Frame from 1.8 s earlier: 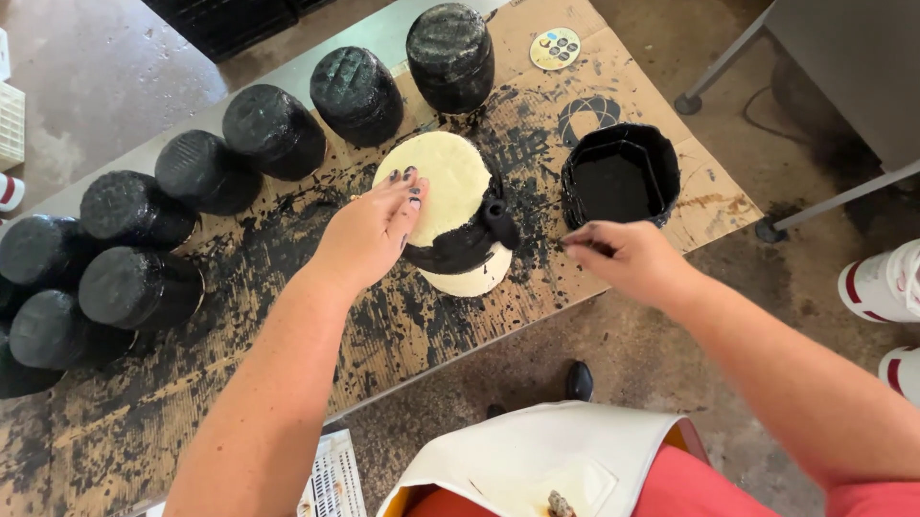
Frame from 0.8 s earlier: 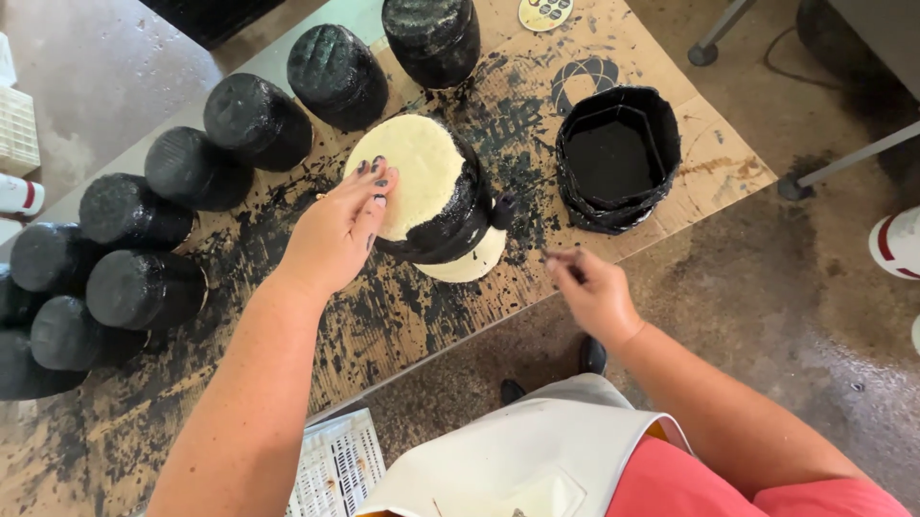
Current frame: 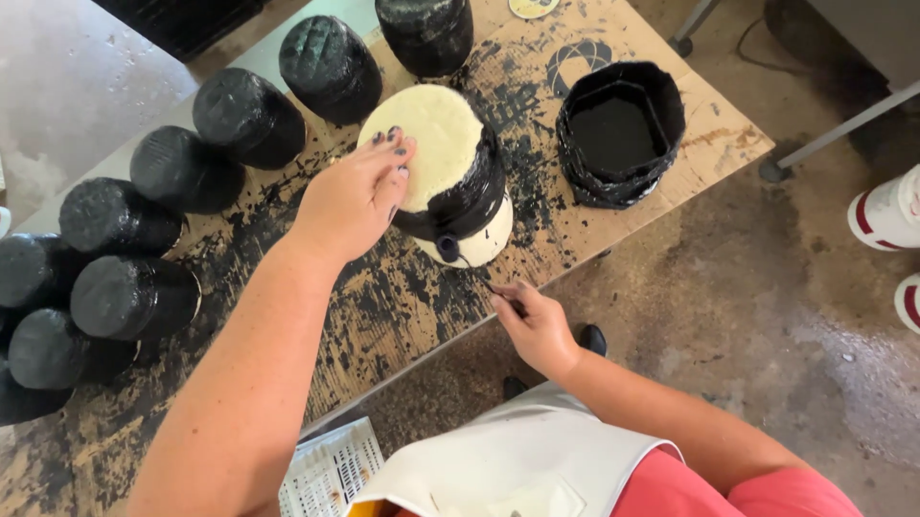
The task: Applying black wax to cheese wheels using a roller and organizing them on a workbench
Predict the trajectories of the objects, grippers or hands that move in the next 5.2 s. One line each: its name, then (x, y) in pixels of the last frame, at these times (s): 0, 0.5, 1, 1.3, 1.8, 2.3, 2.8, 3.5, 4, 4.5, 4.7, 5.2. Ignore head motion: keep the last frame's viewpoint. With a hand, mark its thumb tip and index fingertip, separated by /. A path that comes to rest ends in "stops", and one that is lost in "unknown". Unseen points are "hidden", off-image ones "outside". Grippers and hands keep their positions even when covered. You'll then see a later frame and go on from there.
small black paint roller: (450, 248) (503, 180) (468, 175) (470, 144) (448, 172) (418, 178) (359, 171) (458, 120) (461, 141) (501, 88) (498, 108) (400, 84)
left hand: (398, 169)/(411, 154) (396, 177)/(410, 155) (387, 168)/(405, 156) (347, 206)/(357, 173) (346, 320)/(342, 293) (373, 321)/(369, 299) (392, 319)/(390, 299) (398, 353)/(394, 334) (407, 337)/(402, 317) (411, 319)/(399, 293) (392, 256)/(370, 219) (362, 183)/(353, 153)
right hand: (497, 304)/(494, 294) (562, 241)/(568, 241) (551, 227)/(538, 218) (558, 163)/(536, 150) (526, 163)/(507, 163) (496, 159)/(493, 156) (430, 142)/(431, 140) (535, 81)/(534, 76) (543, 110)/(552, 103) (595, 74)/(568, 70) (582, 90)/(560, 93) (477, 55)/(474, 63)

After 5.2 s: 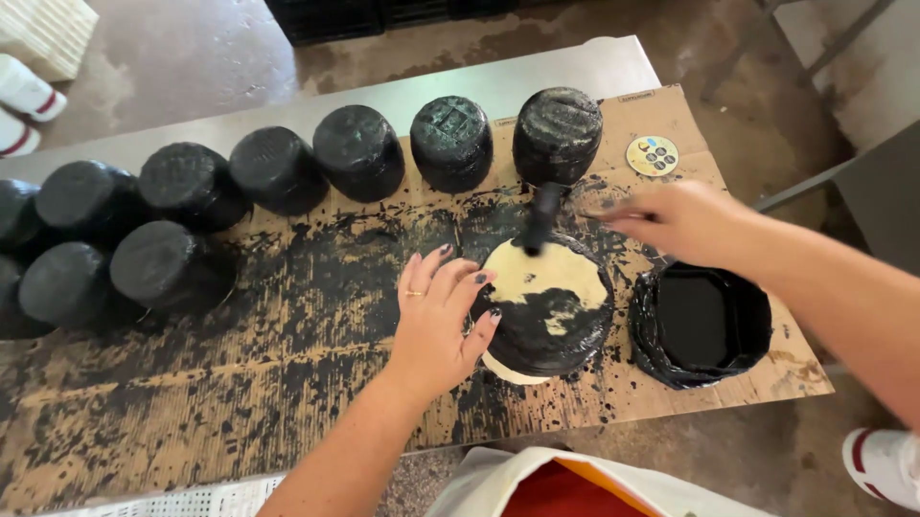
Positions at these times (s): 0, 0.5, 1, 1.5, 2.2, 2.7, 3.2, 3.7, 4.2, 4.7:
small black paint roller: (542, 218) (499, 224) (483, 257) (483, 278) (553, 276) (469, 266) (611, 238) (507, 245) (498, 267) (718, 303)
left hand: (493, 314)/(491, 278) (434, 297)/(447, 284) (415, 308)/(428, 296) (417, 312)/(430, 301) (423, 315)/(437, 304) (425, 323)/(439, 315) (422, 328)/(438, 320) (434, 339)/(447, 327) (441, 351)/(453, 341) (450, 373)/(457, 360)
right hand: (628, 231)/(616, 230) (579, 216)/(595, 226) (565, 253)/(558, 247) (596, 285)/(569, 277) (659, 301)/(612, 277) (545, 255)/(550, 256) (710, 250)/(715, 231) (576, 244)/(625, 243) (570, 268)/(612, 262) (794, 322)/(834, 326)

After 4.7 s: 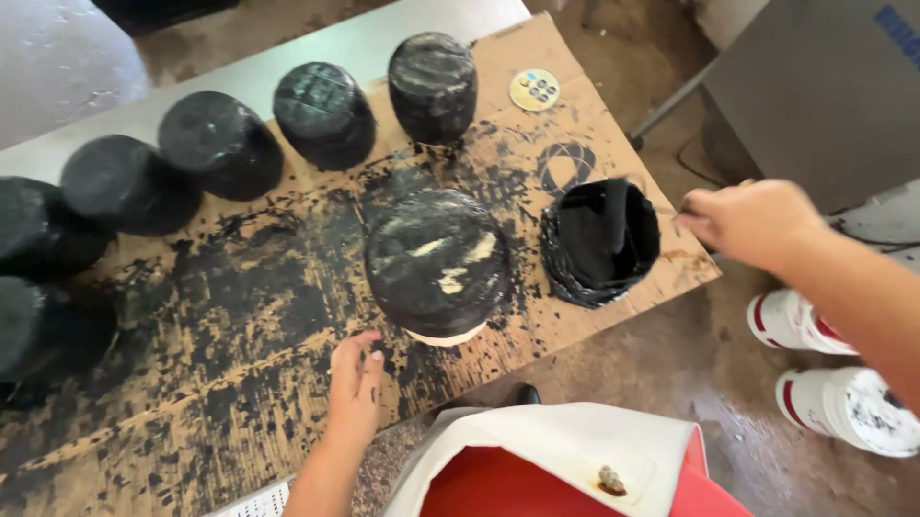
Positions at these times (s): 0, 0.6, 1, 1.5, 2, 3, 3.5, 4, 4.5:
small black paint roller: (614, 217) (597, 232) (610, 229) (589, 182) (384, 193) (364, 258) (390, 233) (415, 265) (445, 239)
left hand: (373, 353)/(381, 338) (394, 367)/(395, 385) (405, 364)/(403, 370) (388, 377)/(386, 393) (367, 394)/(374, 375) (373, 378)/(382, 370) (375, 384)/(382, 368) (380, 379)/(386, 374) (383, 386)/(390, 386)
right hand: (678, 218)/(711, 213) (640, 232)/(662, 235) (670, 233)/(683, 227) (667, 197)/(661, 195) (454, 175)/(471, 163) (441, 232)/(476, 217) (483, 195)/(498, 191) (529, 222)/(491, 217) (545, 202)/(536, 195)

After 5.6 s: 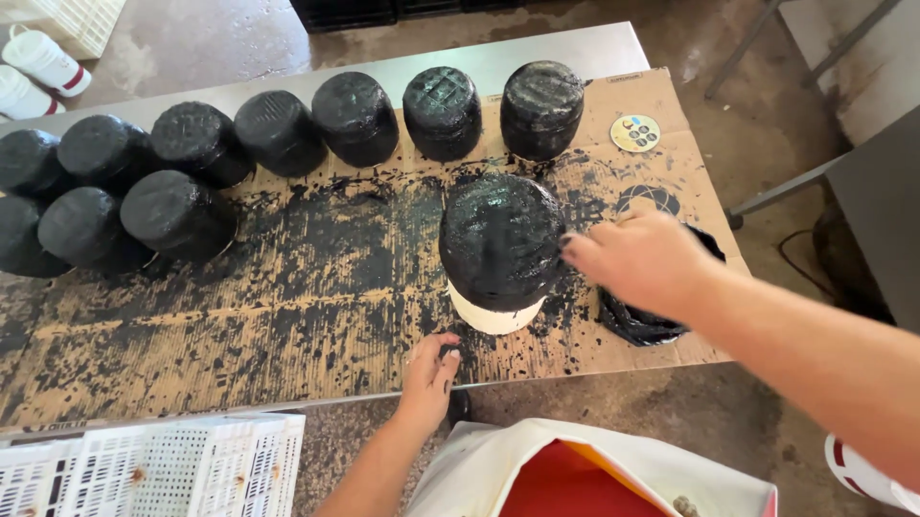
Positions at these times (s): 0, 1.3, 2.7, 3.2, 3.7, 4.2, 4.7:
small black paint roller: (496, 256) (485, 240) (692, 177) (684, 309) (687, 313) (643, 294) (643, 294)
black-waxed cheese wheel: (503, 241) (503, 241) (503, 241) (503, 241) (503, 241) (501, 238) (526, 257)
left hand: (449, 353)/(458, 343) (431, 359)/(439, 351) (427, 356)/(433, 348) (442, 352)/(450, 347) (427, 313)/(437, 303) (409, 233)/(447, 255) (417, 234)/(460, 256)
right hand: (578, 264)/(582, 252) (559, 247)/(565, 231) (749, 240)/(744, 240) (692, 359)/(697, 353) (681, 368)/(692, 357) (620, 262)/(613, 254) (584, 235)/(569, 261)

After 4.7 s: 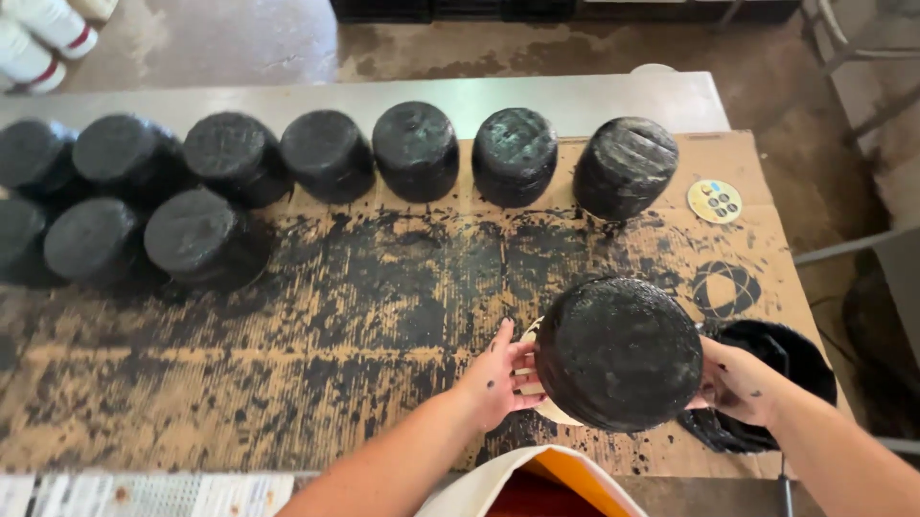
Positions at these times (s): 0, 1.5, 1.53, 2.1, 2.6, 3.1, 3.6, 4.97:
black-waxed cheese wheel: (618, 353) (343, 251) (343, 250) (328, 239) (309, 235) (313, 239) (299, 242) (299, 242)
left hand: (505, 319)/(547, 347) (276, 271)/(292, 273) (279, 273)/(294, 274) (265, 270)/(282, 265) (251, 269)/(263, 268) (266, 293)/(276, 286) (258, 280)/(265, 271) (369, 410)/(356, 388)
right hand: (682, 333)/(658, 356) (401, 228)/(402, 240) (397, 226)/(398, 238) (373, 219)/(374, 232) (356, 214)/(362, 230) (360, 208)/(359, 217) (369, 235)/(372, 241) (807, 467)/(814, 443)

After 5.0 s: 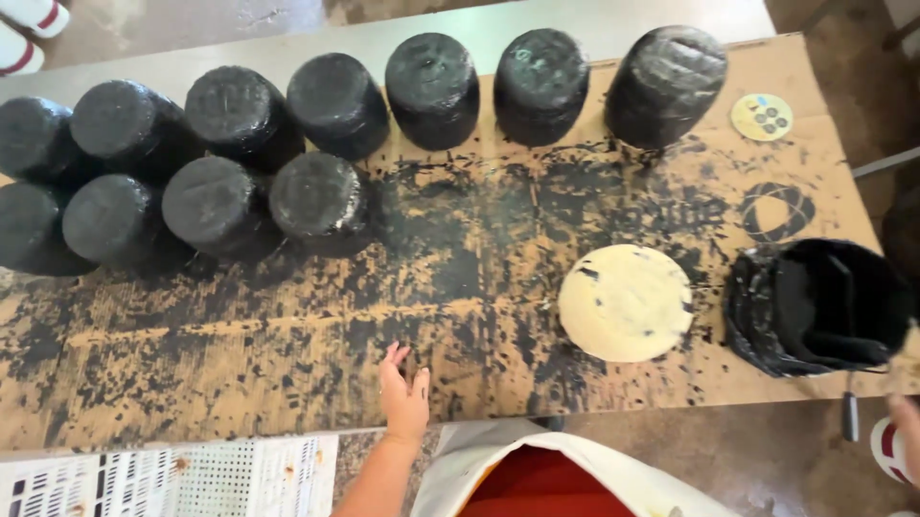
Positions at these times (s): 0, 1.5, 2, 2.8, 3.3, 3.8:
small black paint roller: (845, 349) (817, 305) (816, 302) (854, 268) (483, 204) (342, 150)
left hand: (421, 369)/(404, 348) (468, 432)/(435, 401) (464, 431)/(435, 408) (460, 435)/(438, 418) (373, 476)/(343, 448) (293, 501)/(264, 485)
right hand: (891, 389)/(897, 365) (866, 349)/(851, 355) (860, 332)/(848, 339) (895, 337)/(874, 333) (530, 262)/(527, 264) (367, 181)/(368, 182)

